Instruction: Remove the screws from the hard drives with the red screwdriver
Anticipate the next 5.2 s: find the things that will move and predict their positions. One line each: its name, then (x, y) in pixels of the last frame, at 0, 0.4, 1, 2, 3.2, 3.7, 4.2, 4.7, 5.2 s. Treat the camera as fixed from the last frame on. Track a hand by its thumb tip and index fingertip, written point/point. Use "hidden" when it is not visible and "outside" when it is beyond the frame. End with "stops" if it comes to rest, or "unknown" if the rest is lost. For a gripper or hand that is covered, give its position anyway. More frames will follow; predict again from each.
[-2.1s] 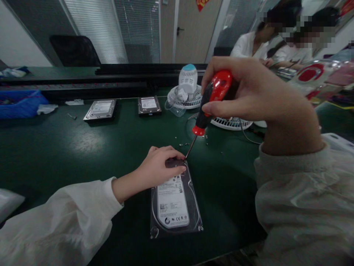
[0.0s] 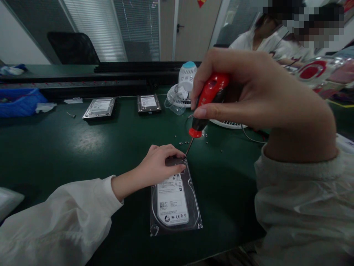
red and black screwdriver: (204, 111) (203, 113) (227, 113) (223, 188) (217, 188) stops
tiny silver screw: (184, 159) (196, 160) (196, 160) (196, 160) hidden hidden hidden (194, 140) (183, 158)
left hand: (184, 165)/(184, 158) (183, 165)/(184, 160) (183, 165)/(184, 160) (179, 160)/(183, 161) stops
right hand: (191, 113)/(197, 100) (191, 113)/(194, 101) (220, 120)/(223, 113) (207, 165)/(207, 164) (195, 153)/(198, 159) (201, 129)/(198, 129) (199, 129)/(197, 130) (194, 139)/(194, 140) (184, 159)/(184, 160)

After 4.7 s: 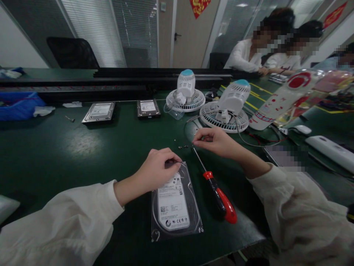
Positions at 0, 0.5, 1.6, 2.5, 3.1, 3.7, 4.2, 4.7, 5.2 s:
red and black screwdriver: (216, 191) (216, 191) (216, 191) (216, 191) (216, 191) (209, 191) (242, 132) (231, 117) (235, 121)
tiny silver screw: (192, 144) (182, 162) stops
right hand: (192, 143)/(193, 145) (184, 163)/(184, 164) (184, 162)/(185, 165) (183, 163)/(185, 165) (193, 153)/(193, 156) (217, 185)/(205, 196) (223, 145)/(231, 125) (219, 122)/(247, 91) (227, 120)/(263, 93)

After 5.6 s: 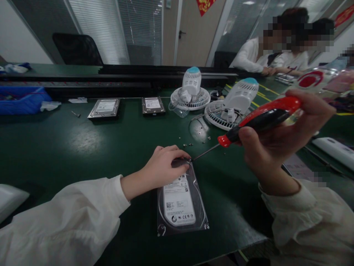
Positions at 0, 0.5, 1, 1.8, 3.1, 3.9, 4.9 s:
red and black screwdriver: (248, 127) (246, 127) (245, 127) (244, 128) (209, 113) (213, 116) (216, 116)
right hand: (239, 135)/(292, 92) (237, 136)/(288, 91) (236, 134)/(287, 92) (233, 136)/(289, 95) (206, 94)/(204, 96) (213, 101)/(206, 95) (223, 98)/(203, 89)

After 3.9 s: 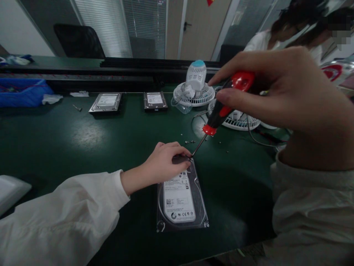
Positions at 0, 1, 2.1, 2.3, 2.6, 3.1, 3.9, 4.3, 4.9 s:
red and black screwdriver: (219, 111) (222, 111) (224, 115) (222, 114) (225, 114) (225, 113) (227, 116) (228, 115) (224, 112)
right hand: (220, 94)/(211, 88) (231, 90)/(209, 81) (222, 97)/(220, 96) (227, 95)/(215, 95) (229, 96)/(210, 80) (225, 88)/(216, 88) (224, 100)/(216, 90) (229, 102)/(225, 89) (227, 98)/(233, 90)

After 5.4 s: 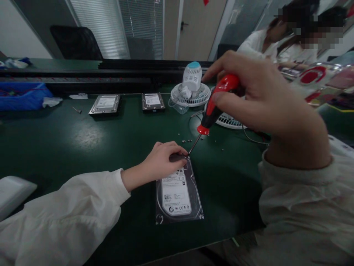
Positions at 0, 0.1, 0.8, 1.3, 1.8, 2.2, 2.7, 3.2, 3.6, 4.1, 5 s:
red and black screwdriver: (211, 112) (212, 113) (210, 117) (218, 119) (220, 116) (224, 114) (225, 114) (225, 116) stops
tiny silver screw: (188, 155) (189, 154) (197, 156) (196, 155) (197, 150) stops
right hand: (213, 97)/(204, 88) (209, 97)/(206, 89) (207, 106)/(208, 95) (219, 107)/(217, 105) (225, 105)/(225, 92) (230, 103)/(228, 98) (236, 106)/(227, 88) (227, 107)/(222, 91) (218, 111)/(220, 86) (225, 109)/(227, 90) (231, 107)/(222, 85)

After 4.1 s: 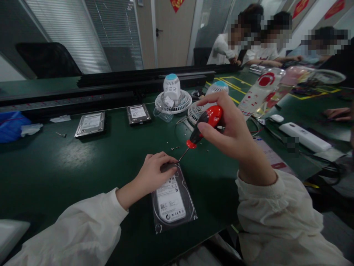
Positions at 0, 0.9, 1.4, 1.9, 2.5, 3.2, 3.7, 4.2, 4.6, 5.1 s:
right hand: (196, 124)/(195, 109) (199, 125)/(190, 106) (198, 123)/(194, 106) (203, 125)/(192, 102) (197, 125)/(201, 117) (201, 118)/(203, 112) (204, 120)/(195, 105) (203, 118)/(197, 102) (195, 125)/(207, 110) (204, 122)/(194, 102)

